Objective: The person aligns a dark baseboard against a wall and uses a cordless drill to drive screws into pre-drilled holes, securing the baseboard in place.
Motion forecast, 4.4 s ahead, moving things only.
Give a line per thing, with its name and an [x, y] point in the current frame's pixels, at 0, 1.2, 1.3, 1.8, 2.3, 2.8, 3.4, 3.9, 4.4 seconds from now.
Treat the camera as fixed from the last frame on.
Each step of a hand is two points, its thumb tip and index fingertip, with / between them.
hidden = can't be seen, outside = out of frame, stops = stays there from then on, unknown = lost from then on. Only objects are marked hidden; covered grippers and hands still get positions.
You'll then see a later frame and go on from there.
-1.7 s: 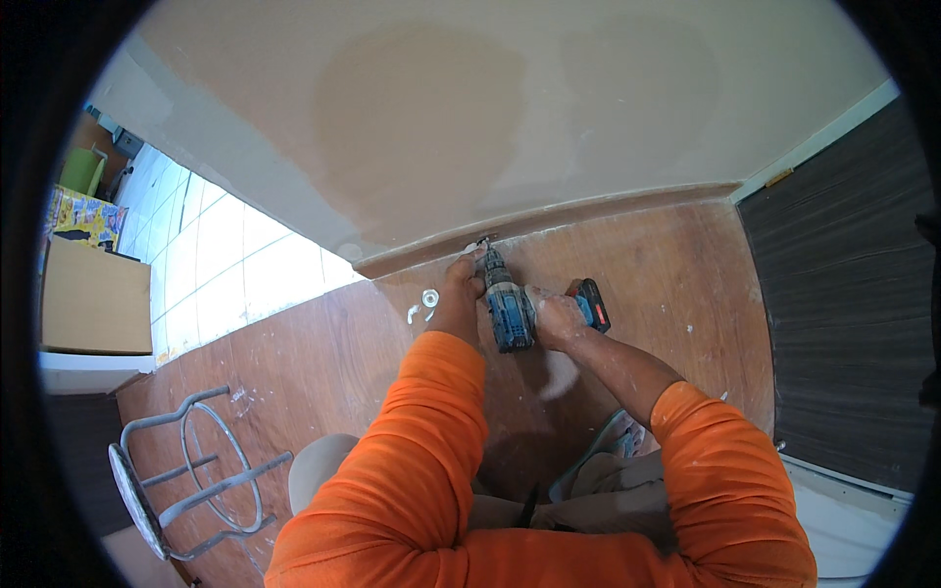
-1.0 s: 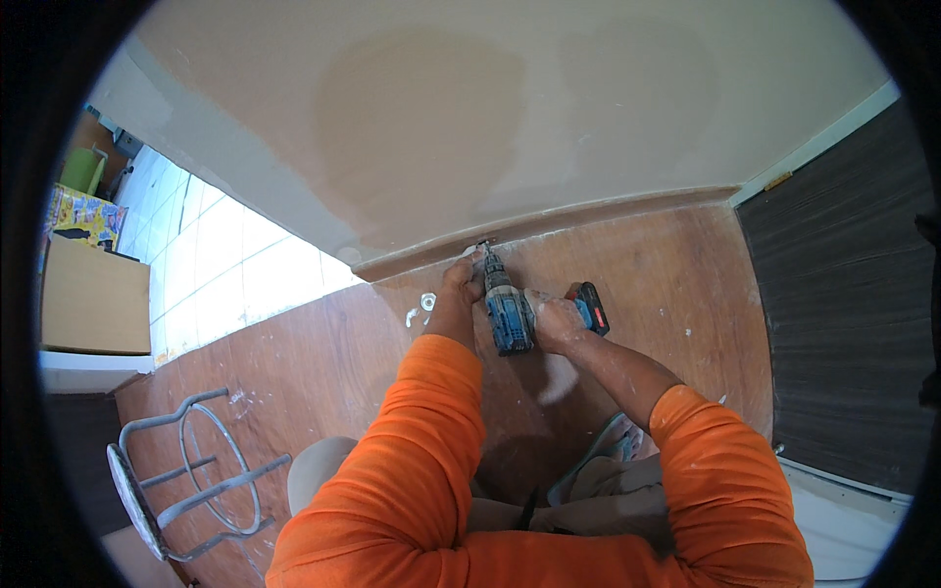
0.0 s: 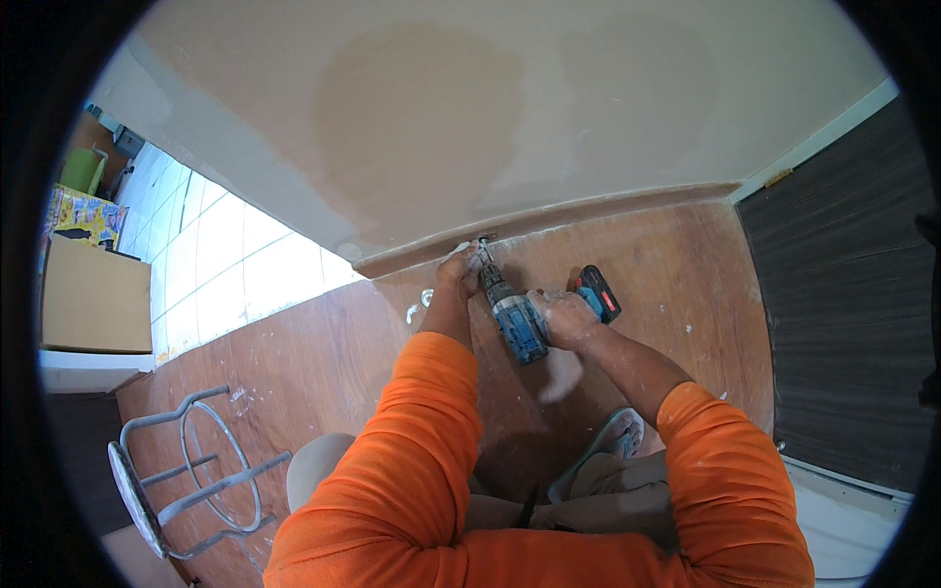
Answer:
right hand: [548, 323]/[539, 300] [552, 305]/[542, 287] [553, 306]/[543, 286] [553, 305]/[541, 284] [548, 306]/[541, 292] [545, 304]/[540, 290] [555, 320]/[544, 300] stops

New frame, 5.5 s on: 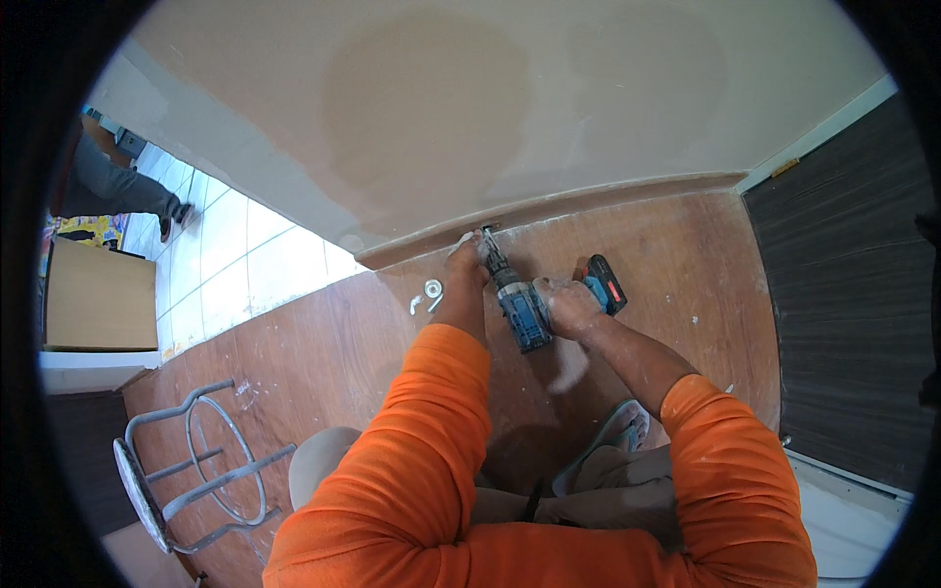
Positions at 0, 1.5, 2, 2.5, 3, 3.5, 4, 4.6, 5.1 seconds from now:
left hand: [477, 230]/[481, 230] [521, 269]/[521, 274] stops

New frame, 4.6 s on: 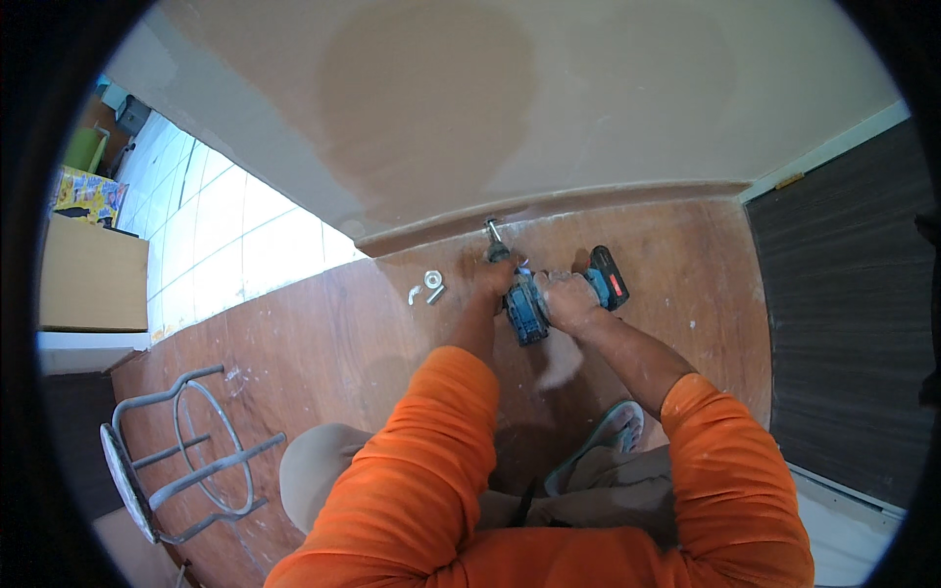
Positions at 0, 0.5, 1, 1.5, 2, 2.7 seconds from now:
blue and black cordless drill: [531, 300] [527, 300] [525, 301] [522, 300] [522, 298] [404, 345]
left hand: [519, 256]/[517, 263] [518, 258]/[518, 265] [516, 257]/[517, 264] [519, 255]/[515, 260] [518, 251]/[516, 259] [420, 311]/[420, 297]
right hand: [547, 297]/[544, 285] [543, 298]/[541, 287] [540, 298]/[537, 286] [539, 297]/[537, 285] [541, 297]/[536, 282] [441, 364]/[431, 324]

